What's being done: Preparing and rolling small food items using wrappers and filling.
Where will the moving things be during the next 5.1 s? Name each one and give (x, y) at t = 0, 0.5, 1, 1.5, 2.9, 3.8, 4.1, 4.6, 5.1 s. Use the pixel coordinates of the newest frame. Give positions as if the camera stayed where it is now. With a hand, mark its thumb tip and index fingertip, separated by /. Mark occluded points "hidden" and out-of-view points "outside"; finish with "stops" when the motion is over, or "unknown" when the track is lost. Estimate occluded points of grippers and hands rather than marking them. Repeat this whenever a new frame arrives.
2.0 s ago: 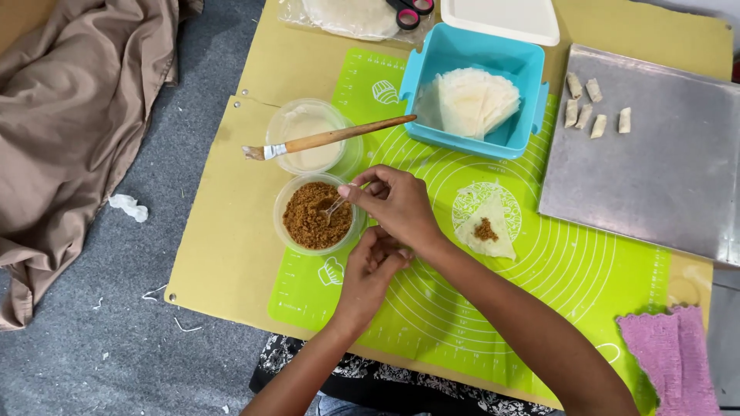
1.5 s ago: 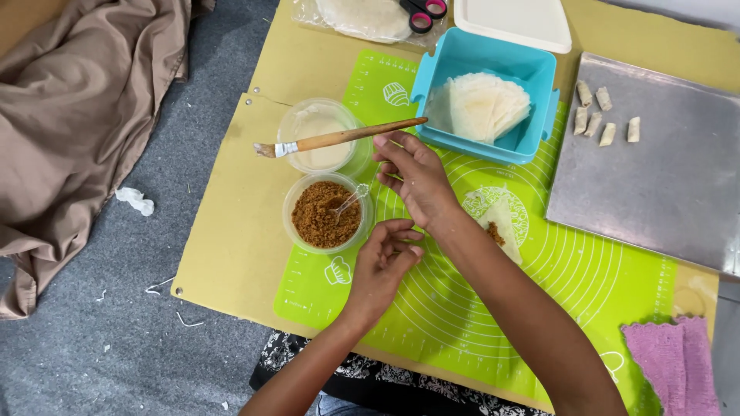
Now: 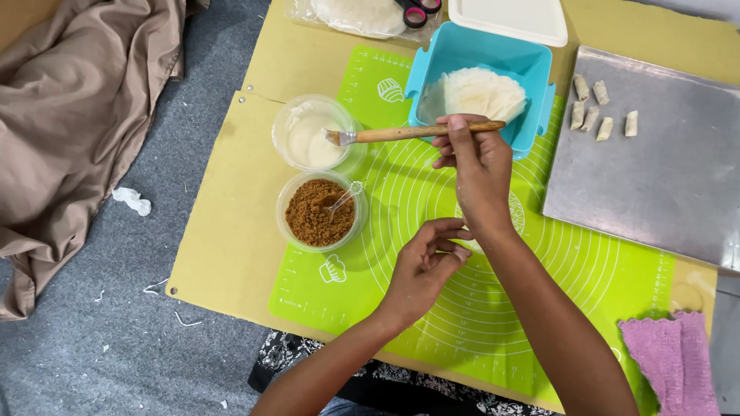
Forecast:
wooden-handled brush: (414, 132) (469, 129) (632, 223) (611, 232) (623, 234) (350, 133) (335, 126) stops
thin pastry wrapper with brown filling: (472, 240) (472, 240) (472, 240) (508, 228) (498, 229) (503, 209) (503, 209) (503, 209) (494, 227)
left hand: (465, 256)/(464, 222) (494, 256)/(501, 227) (480, 217)/(486, 193) (482, 222)/(487, 196) (477, 224)/(484, 198) (415, 209)/(419, 181) (424, 219)/(427, 192) (431, 218)/(431, 185) (478, 211)/(498, 197)
right hand: (457, 118)/(439, 120) (544, 123)/(520, 125) (701, 232)/(682, 235) (672, 239)/(645, 238) (683, 239)/(661, 241) (411, 118)/(396, 126) (382, 104)/(370, 115) (397, 115)/(389, 128) (496, 238)/(498, 229)

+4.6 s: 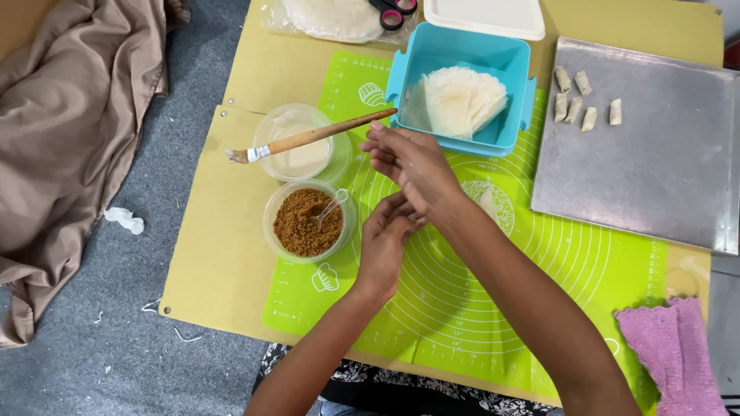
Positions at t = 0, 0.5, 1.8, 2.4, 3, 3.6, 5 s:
thin pastry wrapper with brown filling: (489, 207) (481, 226) (488, 231) (487, 230) (489, 220) (492, 226) (486, 218)
left hand: (417, 222)/(416, 189) (465, 211)/(484, 196) (477, 219)/(486, 212) (484, 219)/(494, 210) (482, 238)/(485, 232) (480, 239)/(487, 230) (475, 244)/(485, 236)
right hand: (374, 122)/(369, 135) (483, 238)/(484, 229) (498, 233)/(499, 235) (493, 232)/(495, 236) (491, 236)/(495, 242) (509, 253)/(524, 252) (492, 258)/(487, 237)

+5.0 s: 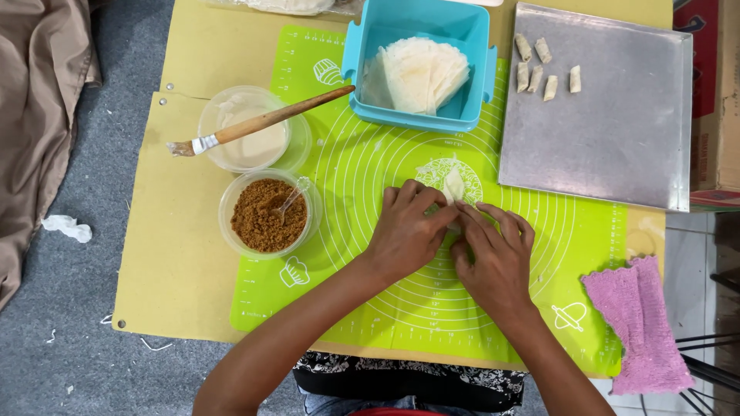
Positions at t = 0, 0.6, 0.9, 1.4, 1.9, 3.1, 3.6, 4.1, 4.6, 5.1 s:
left hand: (444, 224)/(453, 215) (440, 231)/(449, 227) (441, 226)/(446, 226) (448, 221)/(447, 221) (446, 223)/(447, 223) (445, 218)/(442, 220) (444, 221)/(444, 225) (448, 218)/(445, 220) (443, 208)/(443, 210) (446, 208)/(441, 206)
right hand: (462, 237)/(455, 215) (469, 223)/(457, 209) (465, 224)/(456, 213) (466, 220)/(464, 217) (474, 211)/(453, 190) (465, 218)/(464, 216) (464, 218)/(467, 217) (465, 214)/(466, 218) (467, 213)/(467, 207) (462, 212)/(463, 211)

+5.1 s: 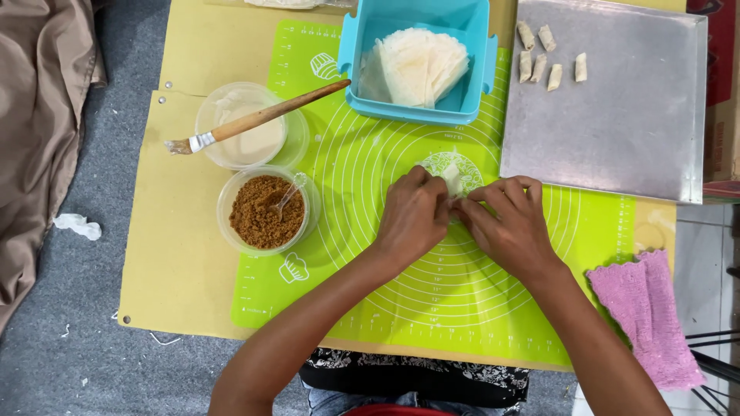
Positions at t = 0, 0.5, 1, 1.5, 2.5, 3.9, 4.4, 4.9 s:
left hand: (445, 203)/(441, 202) (446, 218)/(444, 195) (442, 211)/(444, 207) (440, 201)/(437, 211) (442, 197)/(442, 202) (444, 189)/(438, 198) stops
right hand: (461, 207)/(462, 206) (463, 206)/(461, 204) (463, 205)/(464, 205) (461, 199)/(463, 199) (463, 191)/(466, 196) stops

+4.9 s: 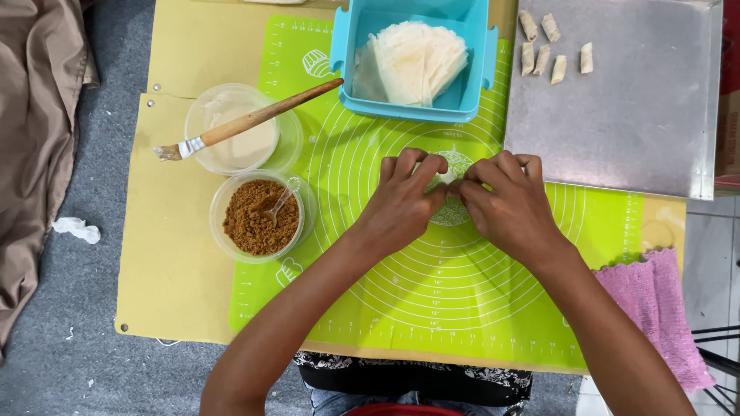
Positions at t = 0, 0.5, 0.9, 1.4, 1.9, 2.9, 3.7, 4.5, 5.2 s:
thin pastry wrapper with brown filling: (449, 179) (453, 178) (451, 178) (450, 172) (449, 165) (479, 154) (605, 51) (594, 55) (582, 60)
left hand: (437, 192)/(442, 196) (443, 184)/(439, 192) (440, 178)/(434, 189) (441, 175)/(439, 183) (433, 165)/(434, 168) (471, 174)/(476, 160) (602, 177)/(611, 125) (596, 168)/(593, 120) (416, 171)/(409, 139)
right hand: (464, 188)/(464, 192) (460, 187)/(468, 192) (461, 182)/(463, 181) (459, 179)/(461, 177) (465, 167)/(463, 169) (493, 159)/(486, 150) (612, 57)/(618, 53) (623, 24)/(605, 40) (379, 88)/(389, 72)

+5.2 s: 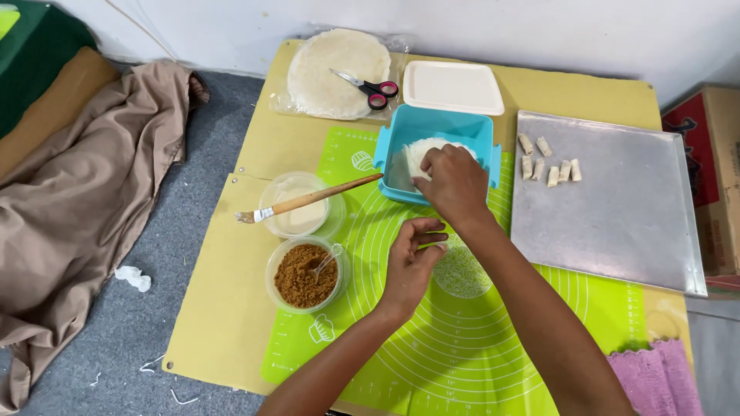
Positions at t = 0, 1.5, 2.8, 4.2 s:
thin triangular pastry wrapper: hidden (480, 287) (467, 283) (450, 284)
left hand: (444, 246)/(439, 221) (458, 292)/(454, 287) (453, 288)/(454, 270) (340, 295)/(358, 282)
right hand: (418, 184)/(426, 174) (482, 273)/(477, 244) (473, 267)/(470, 258) (343, 252)/(341, 250)

